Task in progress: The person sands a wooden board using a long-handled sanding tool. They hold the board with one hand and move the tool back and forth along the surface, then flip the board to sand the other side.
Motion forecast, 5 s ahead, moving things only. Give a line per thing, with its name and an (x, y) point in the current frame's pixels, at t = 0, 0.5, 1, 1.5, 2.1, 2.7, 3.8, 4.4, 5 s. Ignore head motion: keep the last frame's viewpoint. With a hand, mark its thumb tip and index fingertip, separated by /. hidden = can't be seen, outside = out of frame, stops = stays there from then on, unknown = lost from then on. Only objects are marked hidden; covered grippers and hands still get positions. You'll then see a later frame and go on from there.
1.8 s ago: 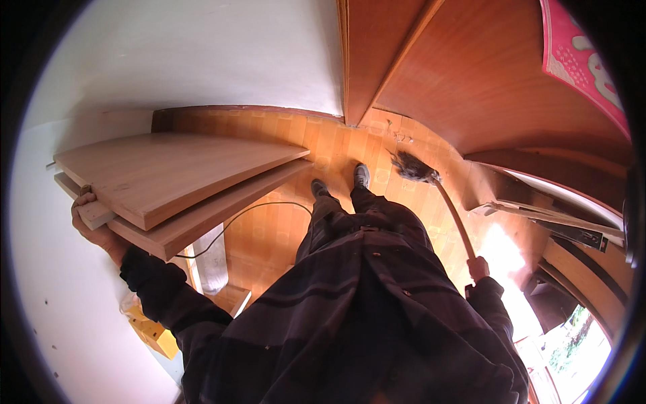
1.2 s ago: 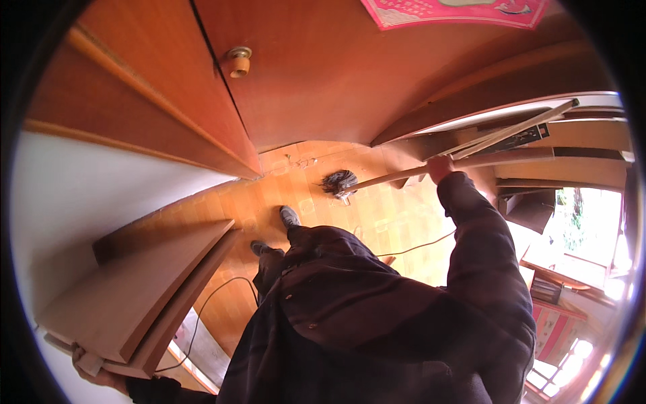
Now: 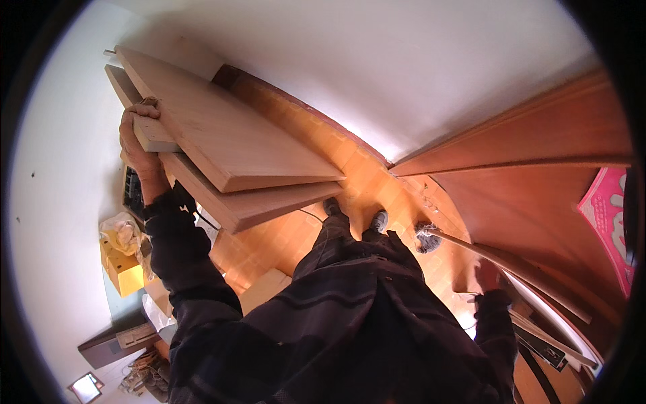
long-handled string mop: (485, 255) (485, 255) (485, 255) (485, 255) (499, 262) (442, 262) (429, 314) (420, 297) (397, 232)
large wooden board: (222, 131) (210, 125) (209, 127) (239, 136) (244, 135) (237, 130) (249, 143) (244, 138) (222, 138)
large wooden board: (237, 207) (219, 207) (212, 205) (237, 204) (242, 192) (233, 194) (243, 177) (236, 168) (229, 210)
narrow wooden plank: (154, 134) (162, 142) (154, 140) (138, 133) (133, 131) (132, 133) (145, 114) (159, 116) (162, 142)
left hand: (126, 117)/(148, 112) (128, 119)/(151, 115) (124, 122)/(148, 112) (121, 113)/(141, 105) (126, 109)/(137, 103) (119, 114)/(131, 108) (129, 104)/(149, 93) (135, 103)/(156, 98) (131, 121)/(154, 117)
right hand: (477, 266)/(479, 262) (310, 208)/(312, 171) (434, 246)/(442, 240) (499, 278)/(509, 272) (536, 277)/(538, 269) (451, 296)/(454, 294) (380, 374)/(380, 376) (388, 376)/(391, 376) (428, 322)/(430, 322)

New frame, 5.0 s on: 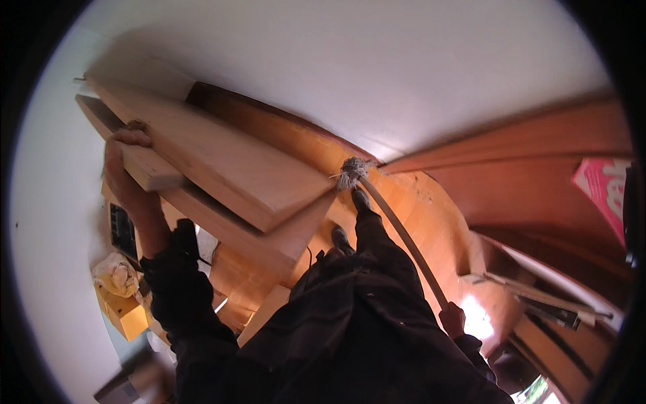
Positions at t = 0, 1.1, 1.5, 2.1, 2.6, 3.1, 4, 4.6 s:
long-handled string mop: (400, 229) (307, 131) (383, 184) (461, 290) (396, 216) (264, 107) (403, 208) (444, 254)
large wooden board: (222, 157) (179, 134) (210, 144) (232, 168) (222, 155) (189, 130) (218, 159) (224, 160)
large wooden board: (242, 237) (222, 231) (238, 239) (242, 231) (241, 235) (223, 234) (242, 225) (243, 215)
narrow wooden plank: (151, 169) (157, 180) (156, 176) (147, 161) (151, 172) (153, 179) (153, 162) (144, 151)
left hand: (113, 147)/(139, 139) (112, 160)/(141, 151) (110, 155)/(137, 143) (109, 141)/(131, 125) (106, 152)/(132, 139) (110, 162)/(136, 149) (109, 144)/(137, 135) (109, 135)/(133, 121)
right hand: (445, 311)/(447, 311) (357, 161)/(366, 164) (447, 247)/(455, 244) (478, 388)/(478, 389) (461, 318)/(465, 319) (316, 141)/(326, 142) (483, 301)/(488, 301) (453, 294)/(458, 295)

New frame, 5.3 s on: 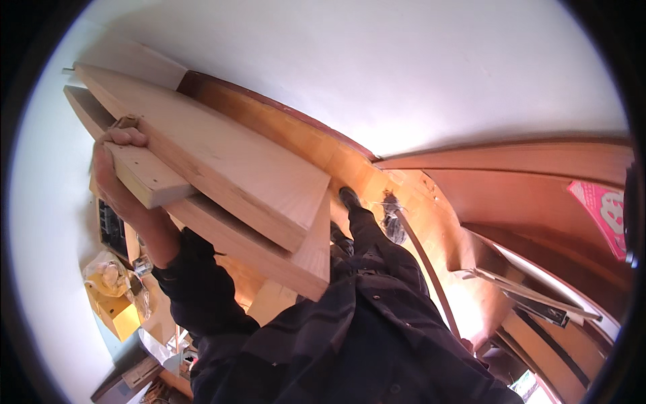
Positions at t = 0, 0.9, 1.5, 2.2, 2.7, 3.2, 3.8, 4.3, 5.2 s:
long-handled string mop: (422, 255) (238, 91) (266, 120) (425, 259) (418, 246) (421, 247) (382, 186) (434, 244) (407, 223)
large wooden board: (227, 157) (171, 114) (179, 123) (228, 162) (233, 152) (227, 149) (239, 156) (232, 153) (228, 149)
large wooden board: (247, 242) (225, 234) (228, 236) (253, 229) (242, 213) (238, 204) (252, 201) (241, 211) (237, 203)
narrow wooden plank: (149, 177) (157, 186) (157, 183) (143, 161) (122, 151) (118, 142) (131, 140) (123, 146) (128, 142)
left hand: (100, 156)/(129, 138) (105, 167)/(138, 157) (105, 161)/(136, 151) (99, 142)/(131, 127) (93, 134)/(114, 122) (95, 126)/(116, 116) (94, 128)/(119, 108) (99, 133)/(119, 117) (91, 132)/(116, 115)
right hand: (454, 345)/(457, 345) (299, 129)/(308, 125) (318, 155)/(325, 155) (458, 340)/(465, 339) (430, 295)/(435, 298) (452, 322)/(456, 320) (419, 232)/(427, 231) (450, 303)/(454, 309) (439, 291)/(444, 292)

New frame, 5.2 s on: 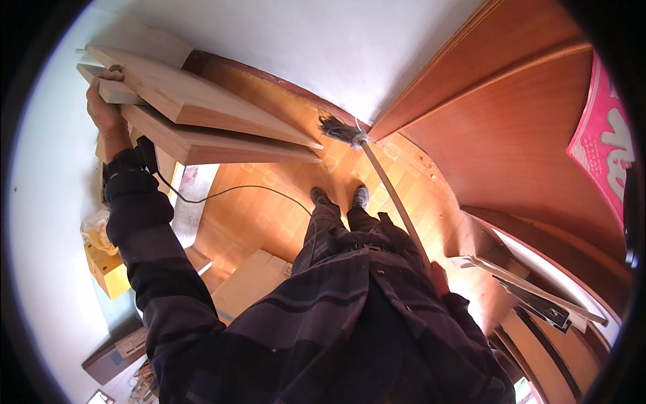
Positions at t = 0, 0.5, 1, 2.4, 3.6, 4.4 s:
long-handled string mop: (391, 190) (409, 209) (424, 235) (435, 238) (406, 202) (472, 264)
large wooden board: (197, 98) (195, 98) (202, 99) (200, 100) (204, 99) (231, 125)
large wooden board: (202, 144) (197, 145) (201, 144) (203, 151) (200, 146) (225, 149)
narrow wooden plank: (119, 92) (117, 92) (114, 91) (114, 94) (113, 94) (97, 105)
left hand: (93, 85)/(112, 73) (93, 83)/(111, 72) (94, 82)/(112, 70) (96, 85)/(112, 71) (92, 84)/(109, 75) (91, 92)/(101, 81)
right hand: (424, 267)/(430, 270) (416, 277)/(422, 281) (444, 323)/(449, 322) (450, 327)/(456, 326) (413, 273)/(416, 278) (490, 280)/(490, 282)

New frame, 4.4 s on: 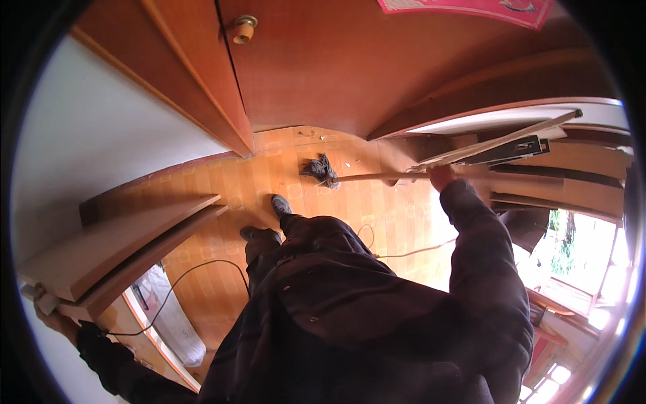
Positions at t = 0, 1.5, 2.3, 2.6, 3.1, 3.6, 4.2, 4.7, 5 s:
long-handled string mop: (404, 176) (30, 159) stops
large wooden board: (131, 242) (53, 262) (48, 250) (47, 250) (42, 252) (44, 247) (43, 245) (35, 242) (30, 253)
large wooden board: (141, 263) (101, 297) (84, 303) (78, 297) (62, 295) (64, 292) (65, 290) (62, 271) (62, 283)
narrow wooden plank: (47, 302) (58, 292) (58, 297) (55, 290) (46, 289) (48, 289) (48, 287) (40, 268) (42, 278)
left hand: (38, 296)/(37, 284) (38, 294)/(46, 283) (37, 301)/(46, 287) (34, 295)/(46, 281) (42, 305)/(44, 279) (48, 310)/(44, 283) (43, 304)/(44, 281) (31, 281)/(37, 263) (31, 286)/(38, 268)
right hand: (432, 173)/(433, 175) (101, 312)/(71, 276) (84, 304)/(63, 280) (78, 291)/(70, 281) (71, 293)/(69, 279) (71, 281)/(68, 274) (68, 273)/(66, 272) (62, 251)/(56, 254) (66, 276)/(49, 264)

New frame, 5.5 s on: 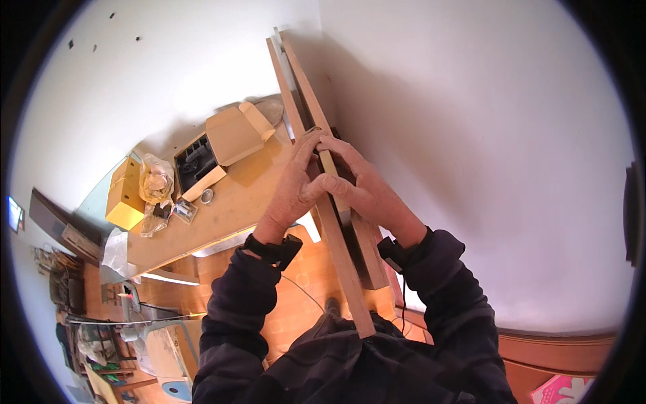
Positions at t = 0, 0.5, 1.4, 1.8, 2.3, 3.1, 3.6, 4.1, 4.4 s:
large wooden board: (328, 131) (341, 181) (354, 192) (372, 229) (383, 237) (391, 250) (386, 235) stops
large wooden board: (328, 217) (321, 209) (316, 228) (333, 240) (345, 267) (354, 267) (352, 261) (355, 253) (349, 238)
narrow wooden plank: (331, 174) (327, 183) (345, 180) (360, 180) (367, 175) (369, 189) (367, 179) (360, 189) (370, 177)
left hand: (338, 178)/(325, 135) (315, 180)/(294, 153) (373, 306)/(391, 282) (370, 308)/(387, 282) (365, 304)/(373, 300) (369, 305)/(371, 306) (369, 307)/(372, 309) (361, 312)/(379, 290) (363, 311)/(380, 286)
right hand: (324, 183)/(324, 142) (335, 154)/(310, 152) (327, 160)/(320, 157) (344, 150)/(338, 152) (348, 148)/(340, 145) (353, 154)/(345, 154) (351, 144)/(345, 145) (345, 160)/(339, 126) (371, 210)/(368, 154)

